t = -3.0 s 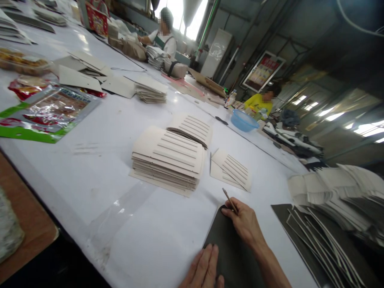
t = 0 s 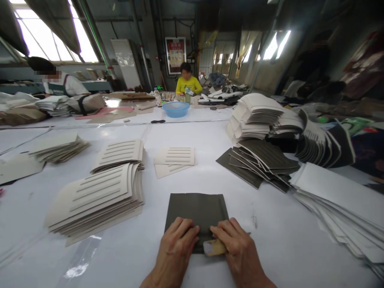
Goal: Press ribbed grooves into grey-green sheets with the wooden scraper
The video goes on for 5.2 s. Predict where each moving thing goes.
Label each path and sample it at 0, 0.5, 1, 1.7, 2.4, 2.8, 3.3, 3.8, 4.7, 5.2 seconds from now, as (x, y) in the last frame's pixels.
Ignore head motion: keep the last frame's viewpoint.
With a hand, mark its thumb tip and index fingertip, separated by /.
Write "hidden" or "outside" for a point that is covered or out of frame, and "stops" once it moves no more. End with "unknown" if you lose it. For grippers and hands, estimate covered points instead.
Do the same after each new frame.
grey-green ribbed sheet: (197, 221) (198, 221) (196, 220) (198, 221) (197, 227) (195, 228) (197, 229) (195, 228) (195, 227) (200, 229)
wooden scraper: (216, 247) (233, 242) (213, 227) (224, 217) (219, 228) (216, 236) (213, 225) (208, 221) (202, 217) (215, 204)
left hand: (194, 234)/(198, 236) (176, 228)/(179, 235) (189, 216)/(193, 224) (198, 217)/(203, 216) (207, 224)/(214, 232) (209, 225)/(214, 233) (196, 221)/(201, 227) (193, 215)/(196, 221) (190, 211)/(197, 208) (184, 210)/(188, 205)
right hand: (222, 237)/(213, 237) (234, 233)/(224, 230) (216, 217)/(207, 218) (220, 212)/(214, 206) (222, 223)/(214, 227) (219, 227)/(216, 235) (215, 220)/(207, 219) (210, 216)/(205, 220) (202, 211)/(196, 209) (215, 200)/(212, 199)

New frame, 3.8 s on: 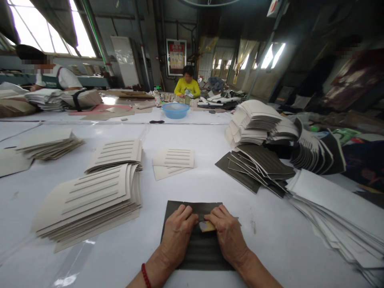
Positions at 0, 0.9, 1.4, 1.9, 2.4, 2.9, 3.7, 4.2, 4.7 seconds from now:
wooden scraper: (209, 226) (203, 222) (215, 209) (223, 200) (227, 206) (239, 239) (217, 192) (229, 229) (216, 221)
left hand: (193, 219)/(196, 225) (191, 216)/(198, 212) (184, 215)/(188, 209) (212, 216)/(218, 209) (208, 222)/(213, 209) (214, 232)/(210, 205) (213, 233)/(211, 206) (200, 237)/(216, 235) (206, 253)/(224, 246)
right hand: (211, 220)/(206, 225) (203, 216)/(197, 213) (216, 204)/(212, 203) (228, 200)/(220, 203) (230, 210)/(224, 201) (245, 246)/(240, 225) (220, 201)/(219, 193) (235, 235)/(225, 217) (224, 228)/(212, 212)

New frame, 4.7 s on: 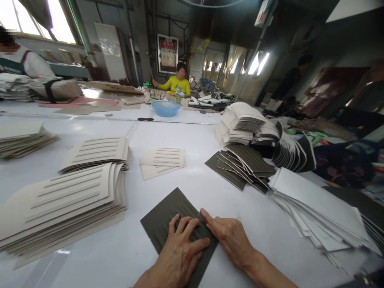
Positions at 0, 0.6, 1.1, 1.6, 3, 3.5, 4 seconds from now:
grey-green ribbed sheet: (180, 234) (182, 236) (184, 238) (183, 236) hidden hidden (175, 208)
wooden scraper: (205, 219) (188, 202) (217, 206) (194, 210) (221, 194) (229, 228) (226, 231)
left hand: (195, 252)/(212, 244) (203, 253)/(210, 251) (194, 265)/(203, 265) (203, 269)/(203, 259) unknown
right hand: (213, 226)/(201, 210) (193, 207)/(188, 196) (220, 210)/(213, 199) (198, 215)/(193, 205) (218, 215)/(223, 188) (234, 242)/(229, 217) (235, 249)/(224, 226)

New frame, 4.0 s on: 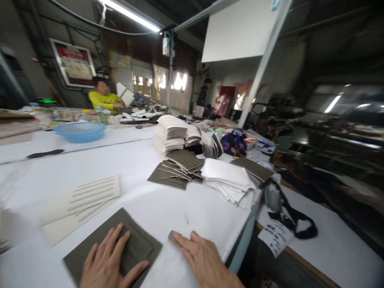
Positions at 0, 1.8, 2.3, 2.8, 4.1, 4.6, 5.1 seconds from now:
grey-green ribbed sheet: (114, 256) (121, 266) (120, 264) (119, 261) (133, 276) stops
wooden scraper: (176, 240) (148, 255) (135, 246) (122, 237) (174, 269) (164, 262) (153, 254)
left hand: (143, 261)/(131, 236) (138, 264)/(135, 244) unknown
right hand: (186, 251)/(173, 236) (160, 267)/(149, 256) unknown

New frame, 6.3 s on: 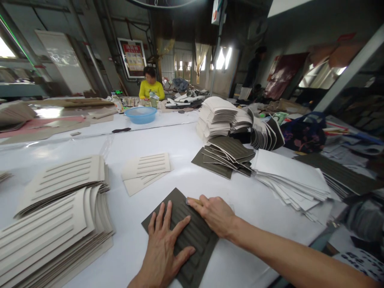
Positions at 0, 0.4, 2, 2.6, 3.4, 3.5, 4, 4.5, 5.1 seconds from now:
grey-green ribbed sheet: (181, 235) (182, 235) (182, 232) (179, 235) (179, 236) (179, 237) (188, 230) stops
wooden scraper: (191, 203) (205, 211) (208, 254) (176, 204) (175, 210) (170, 208) hidden hidden (211, 253)
left hand: (186, 243)/(187, 217) (190, 246)/(177, 214) (184, 251)/(168, 209) (182, 253)/(164, 210) (181, 264)/(163, 210) (181, 262)/(162, 211) (186, 255)/(167, 214) (185, 256)/(163, 210) (186, 262)/(164, 210)
right hand: (202, 215)/(193, 203) (217, 219)/(204, 209) (228, 272)/(205, 246) (180, 222)/(181, 209) (184, 217)/(173, 211) (180, 217)/(170, 209) unknown

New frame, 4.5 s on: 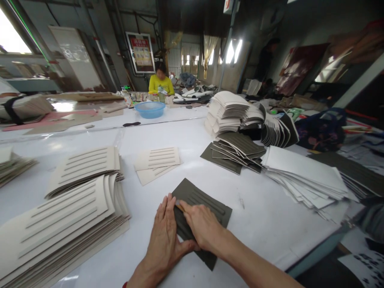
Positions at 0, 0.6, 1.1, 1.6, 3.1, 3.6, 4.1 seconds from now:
wooden scraper: hidden (222, 242) (184, 202) hidden (204, 241) (183, 240) (226, 197)
left hand: (197, 243)/(176, 199) (197, 248)/(177, 199) (198, 245)/(173, 198) (199, 246)/(176, 198) (176, 220)/(178, 203) (161, 221)/(176, 204) (178, 218)/(169, 196)

